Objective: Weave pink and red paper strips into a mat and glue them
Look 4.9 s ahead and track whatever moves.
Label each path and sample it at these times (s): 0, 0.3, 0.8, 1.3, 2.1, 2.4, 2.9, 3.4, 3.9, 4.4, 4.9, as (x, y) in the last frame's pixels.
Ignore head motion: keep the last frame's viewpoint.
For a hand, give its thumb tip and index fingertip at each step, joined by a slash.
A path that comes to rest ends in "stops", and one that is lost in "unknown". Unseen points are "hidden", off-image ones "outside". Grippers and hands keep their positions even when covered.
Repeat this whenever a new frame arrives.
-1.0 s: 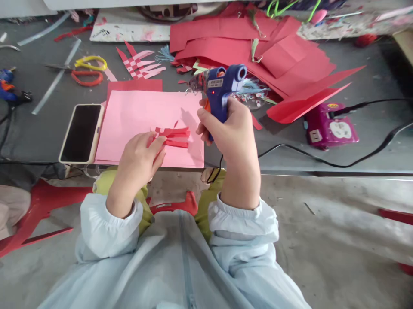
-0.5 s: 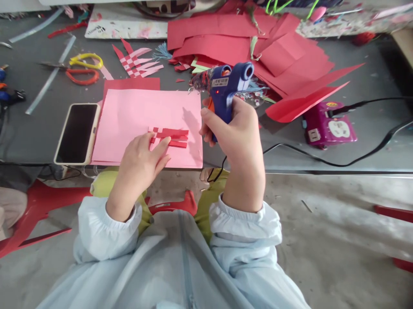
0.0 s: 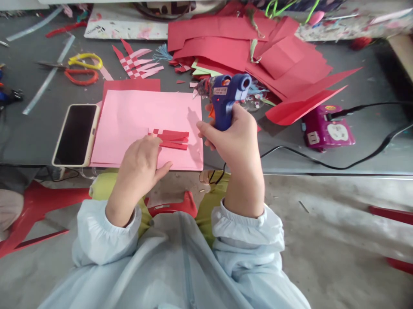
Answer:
blue hot glue gun: (223, 96) (219, 99) (208, 101) (201, 101) (173, 125) (157, 123) stops
woven red and pink paper strip mat: (166, 138) (165, 139) (163, 139) (166, 139) (123, 134) (130, 136) (142, 140) (145, 140) (146, 139) (146, 141) (150, 155)
left hand: (171, 162)/(165, 142) (170, 161)/(167, 144) (151, 143)/(145, 137) (154, 143)/(151, 136) (112, 142)/(103, 135) (117, 147)/(107, 138) (133, 150)/(118, 140) (138, 149)/(120, 141) (141, 151)/(122, 139) (140, 151)/(121, 141) (140, 147)/(137, 153)
right hand: (199, 127)/(206, 115) (198, 126)/(208, 116) (197, 118)/(201, 112) (200, 119)/(197, 105) (176, 142)/(178, 130) (172, 133)/(166, 128) (157, 144)/(164, 125) (165, 137)/(171, 120) (167, 138)/(169, 122) (163, 142)/(167, 124) (161, 155)/(162, 132)

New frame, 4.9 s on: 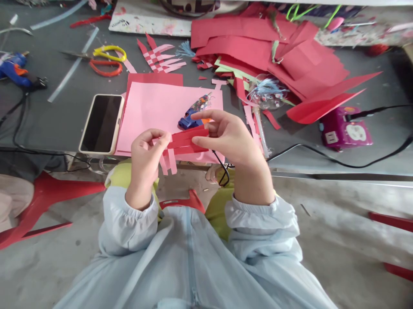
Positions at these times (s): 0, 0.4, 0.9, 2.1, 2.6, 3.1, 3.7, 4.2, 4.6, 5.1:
blue hot glue gun: (191, 119) (191, 119) (191, 119) (191, 119) (195, 118) (203, 112) (246, 77) (247, 77) (244, 78) (234, 85)
woven red and pink paper strip mat: (177, 143) (176, 144) (176, 139) (166, 131) stops
left hand: (171, 134)/(165, 140) (171, 133)/(163, 140) (168, 137)/(165, 130) (149, 140)/(156, 133) (154, 147)/(163, 144) (149, 149)/(159, 134) (144, 145)/(158, 142) (150, 145)/(163, 147) (156, 144)/(166, 138) (156, 144)/(166, 136)
right hand: (191, 142)/(191, 121) (191, 143)/(189, 123) (195, 137)/(195, 118) (205, 129)/(210, 122) (196, 133)/(202, 121) (205, 127)/(206, 117) (251, 86)/(222, 98) (253, 84)/(217, 100) (248, 84)/(214, 101) (242, 91)/(222, 114)

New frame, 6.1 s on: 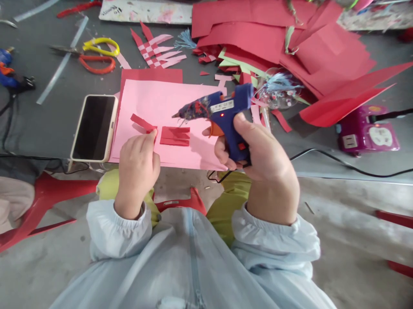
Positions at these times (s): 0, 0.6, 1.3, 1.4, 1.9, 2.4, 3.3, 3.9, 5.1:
blue hot glue gun: (223, 112) (192, 129) (192, 129) (193, 129) (192, 127) (210, 118) (236, 102) (230, 95) (202, 113)
left hand: (150, 152)/(159, 132) (151, 152)/(157, 131) (150, 152)/(156, 130) (150, 152)/(157, 130) (150, 153)/(157, 131) (146, 154)/(154, 135) (153, 150)/(163, 137) (153, 156)/(165, 137) (155, 162)/(168, 141)
right hand: (233, 110)/(213, 139) (195, 127)/(192, 152) (195, 126)/(200, 156) (194, 126)/(198, 155) (194, 126)/(191, 153) (219, 114)/(209, 145) (244, 101)/(219, 128) (199, 132)/(212, 116) (188, 139)/(199, 121)

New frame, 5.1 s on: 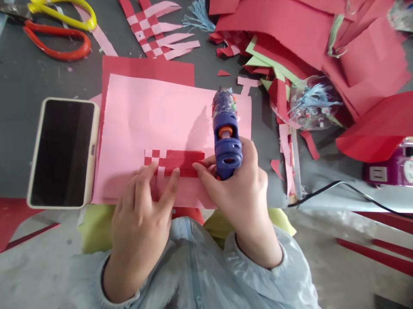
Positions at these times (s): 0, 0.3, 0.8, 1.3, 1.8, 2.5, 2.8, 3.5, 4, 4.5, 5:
blue hot glue gun: (226, 137) (225, 136) (223, 136) (220, 135) (217, 133) (269, 121) (305, 115) (284, 159) (342, 167) outside (403, 128)
woven red and pink paper strip mat: (170, 163) (170, 164) (170, 164) (170, 164) (169, 166) (173, 163) (173, 166) (215, 228) (218, 248) (177, 229) (191, 183)
left hand: (157, 195)/(177, 172) (160, 192)/(164, 167) (159, 189)/(167, 164) (159, 187)/(164, 164) (140, 191)/(155, 164) (158, 169)/(166, 146) (155, 168)/(167, 134) (212, 228)/(224, 183) (213, 250)/(210, 213) unknown
right hand: (202, 167)/(219, 145) (201, 166)/(217, 145) (201, 167)/(216, 145) (199, 166)/(215, 145) (199, 167)/(214, 143) (226, 161)/(239, 141) (243, 162)/(254, 139) (228, 223)/(243, 175) (268, 226)/(276, 182) (302, 186)/(343, 158) (289, 171)/(324, 150)

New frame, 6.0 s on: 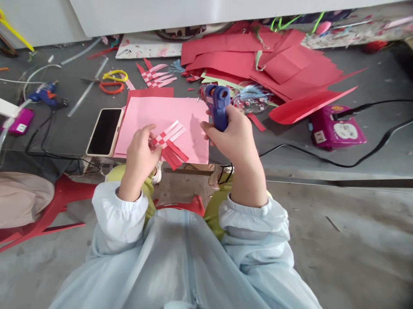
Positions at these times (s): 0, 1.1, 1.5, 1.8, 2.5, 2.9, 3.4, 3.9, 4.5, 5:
blue hot glue gun: (217, 102) (219, 102) (219, 102) (220, 106) (192, 145) stops
left hand: (159, 147)/(157, 128) (166, 162)/(166, 156) (163, 159)/(165, 150) (161, 156)/(162, 143) (154, 156)/(160, 144) stops
right hand: (201, 126)/(207, 119) (206, 128)/(206, 121) (206, 127)/(207, 121) (208, 136)/(205, 129) (196, 169)/(196, 167) (195, 170)/(194, 166) (193, 170)/(195, 167) stops

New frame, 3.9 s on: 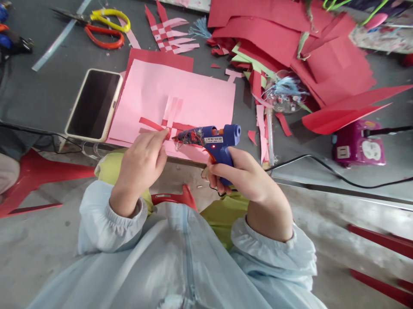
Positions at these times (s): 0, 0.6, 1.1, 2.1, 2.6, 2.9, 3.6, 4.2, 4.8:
blue hot glue gun: (215, 142) (214, 143) (215, 140) (267, 110) (262, 111) (262, 111) (257, 111) stops
left hand: (161, 148)/(169, 132) (161, 148)/(168, 132) (161, 148)/(169, 131) (161, 149)/(172, 139) (163, 150)/(173, 138) (162, 150)/(173, 137) (161, 148)/(172, 141) (162, 155)/(179, 132) (164, 151)/(173, 131)
right hand: (210, 172)/(213, 170) (209, 169)/(211, 170) (210, 168)/(213, 168) (240, 147)/(236, 131) stops

